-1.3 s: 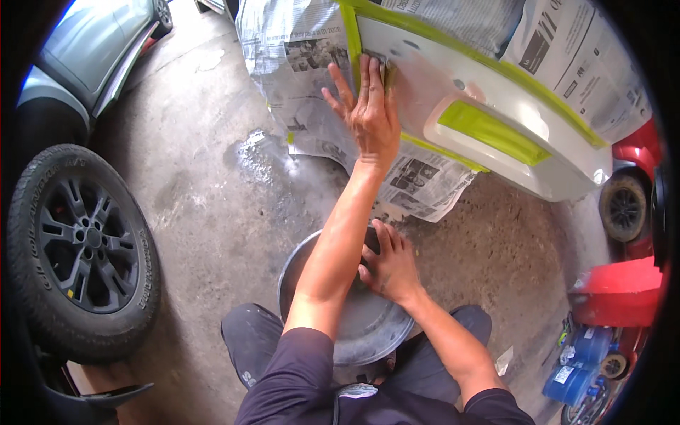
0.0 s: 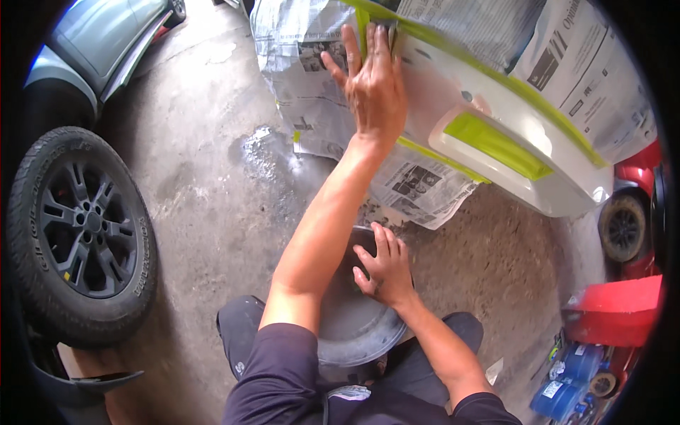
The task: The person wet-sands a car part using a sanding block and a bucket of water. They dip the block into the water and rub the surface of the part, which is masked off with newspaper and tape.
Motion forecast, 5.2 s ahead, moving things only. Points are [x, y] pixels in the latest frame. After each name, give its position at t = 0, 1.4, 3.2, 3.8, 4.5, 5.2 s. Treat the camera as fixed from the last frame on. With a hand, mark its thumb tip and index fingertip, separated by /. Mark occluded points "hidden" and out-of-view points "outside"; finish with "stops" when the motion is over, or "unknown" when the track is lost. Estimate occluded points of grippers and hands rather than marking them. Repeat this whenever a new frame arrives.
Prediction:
sanding block wrapped in dark sandpaper: [382, 37] [388, 60] [389, 85] [387, 50] [390, 69] [392, 115]
left hand: [397, 61]/[381, 30] [400, 81]/[384, 53] [388, 92]/[383, 62] [390, 74]/[379, 44] [398, 100]/[386, 70] [401, 130]/[388, 108]

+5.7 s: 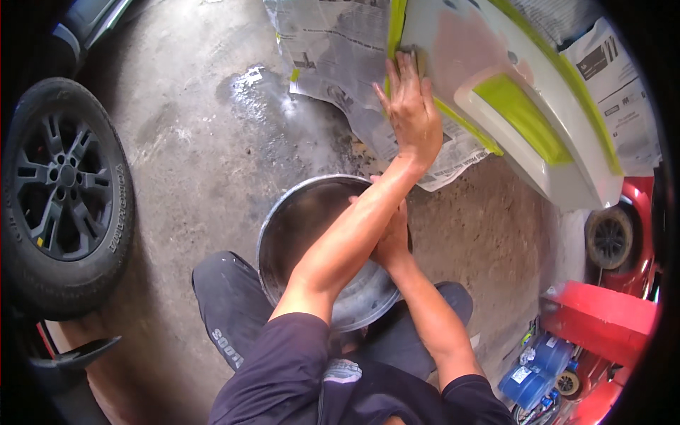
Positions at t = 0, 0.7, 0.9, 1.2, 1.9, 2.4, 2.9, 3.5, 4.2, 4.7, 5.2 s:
sanding block wrapped in dark sandpaper: [411, 64] [404, 66] [406, 86] [363, 87] [382, 70] [371, 89] [368, 168] [474, 83] [428, 71] [456, 122] [463, 121]
left hand: [427, 85]/[410, 60] [410, 86]/[401, 58] [405, 101]/[402, 78] [355, 74]/[356, 65] [387, 53]/[371, 61] [374, 81]/[357, 86] [368, 176]/[373, 147] [350, 183]/[345, 162] [344, 179]/[340, 170] [332, 182]/[333, 166] [330, 182]/[328, 166]
right hand: [352, 222]/[354, 198] [352, 219]/[361, 187] [355, 219]/[361, 190] [351, 217]/[353, 196] [346, 219]/[351, 199] [352, 212]/[355, 189] [355, 193]/[373, 158] [489, 101]/[468, 70] [444, 92]/[422, 64] [454, 146]/[451, 121] [465, 141]/[466, 118]

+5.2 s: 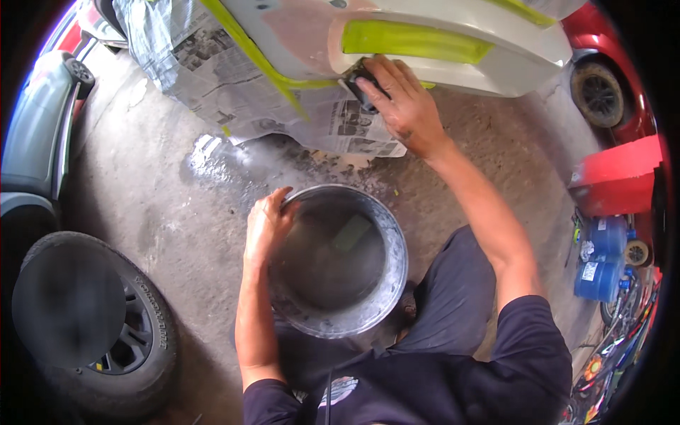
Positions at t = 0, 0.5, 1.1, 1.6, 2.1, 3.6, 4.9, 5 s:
sanding block wrapped in dark sandpaper: [365, 84] [307, 95] [311, 24] [368, 28] [290, 21] [309, 6] outside [325, 1]
left hand: [297, 204]/[289, 191] [293, 206]/[290, 194] [295, 207]/[292, 196] [297, 207]/[291, 197] [293, 208]/[287, 208] [303, 13]/outside [294, 10]/outside [318, 9]/outside
right hand: [381, 100]/[364, 80] [338, 112]/[304, 97] [349, 42]/[310, 14] [402, 49]/[367, 16] [339, 41]/[296, 17] [325, 212]/[314, 188] stops

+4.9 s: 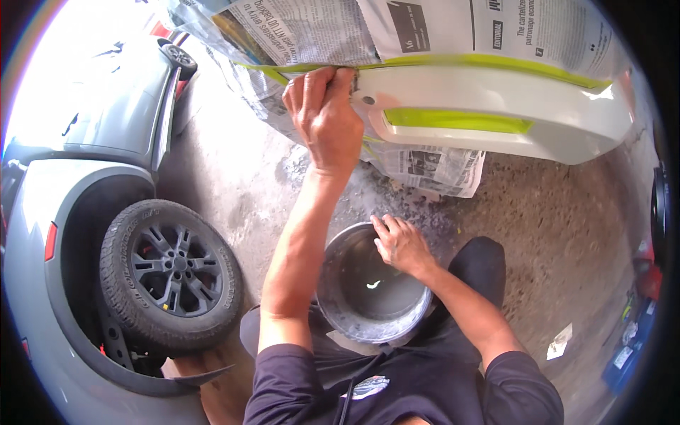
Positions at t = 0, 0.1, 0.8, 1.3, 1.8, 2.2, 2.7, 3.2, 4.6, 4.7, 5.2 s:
sanding block wrapped in dark sandpaper: [343, 82] [372, 82] [319, 85] [370, 86] [358, 83] [377, 82] [362, 90] [393, 83] [478, 100] [422, 95] [404, 100]
left hand: [348, 92]/[350, 72] [367, 90]/[373, 71] [324, 92]/[325, 74] [368, 93]/[372, 76] [341, 96]/[353, 71] [374, 96]/[379, 73] [361, 99]/[362, 73] [390, 98]/[395, 70] [351, 210]/[345, 206] [362, 211]/[356, 218] [361, 214]/[356, 227]
right hand: [379, 243]/[376, 218] [380, 243]/[376, 218] [380, 244]/[376, 219] [383, 243]/[378, 217] [381, 241]/[377, 217] [381, 241]/[377, 217] [381, 240]/[377, 217] [381, 240]/[376, 217] [497, 123]/[478, 85] [459, 126]/[424, 90] [441, 125]/[410, 93]

